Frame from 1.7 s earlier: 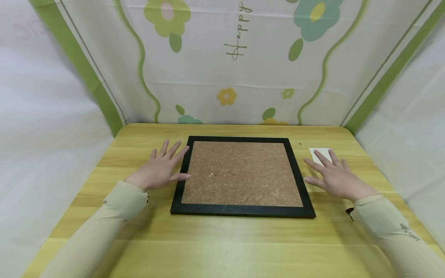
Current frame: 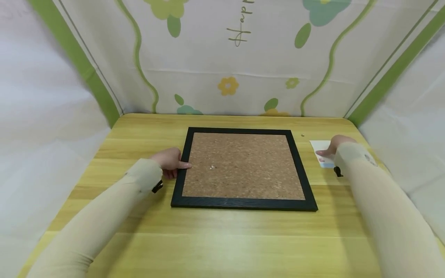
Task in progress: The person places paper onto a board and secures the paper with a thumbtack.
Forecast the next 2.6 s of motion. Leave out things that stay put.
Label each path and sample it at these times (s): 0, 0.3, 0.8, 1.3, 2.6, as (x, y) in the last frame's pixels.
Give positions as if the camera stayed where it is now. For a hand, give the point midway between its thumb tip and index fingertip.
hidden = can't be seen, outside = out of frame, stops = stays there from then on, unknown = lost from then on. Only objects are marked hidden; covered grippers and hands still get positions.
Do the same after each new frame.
white note paper with blue strip: (325, 153) (326, 155) (327, 159) hidden (279, 158)
left hand: (184, 169) (184, 168) (184, 170) (184, 169) (214, 153)

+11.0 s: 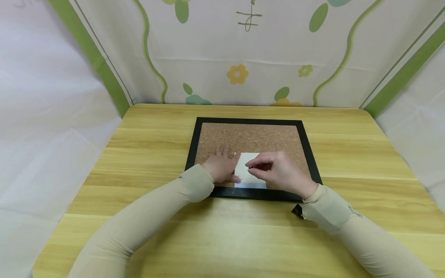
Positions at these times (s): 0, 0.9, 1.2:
small metal thumbtack: (248, 168) (255, 155) (256, 150)
right hand: (248, 171) (257, 156) (258, 153)

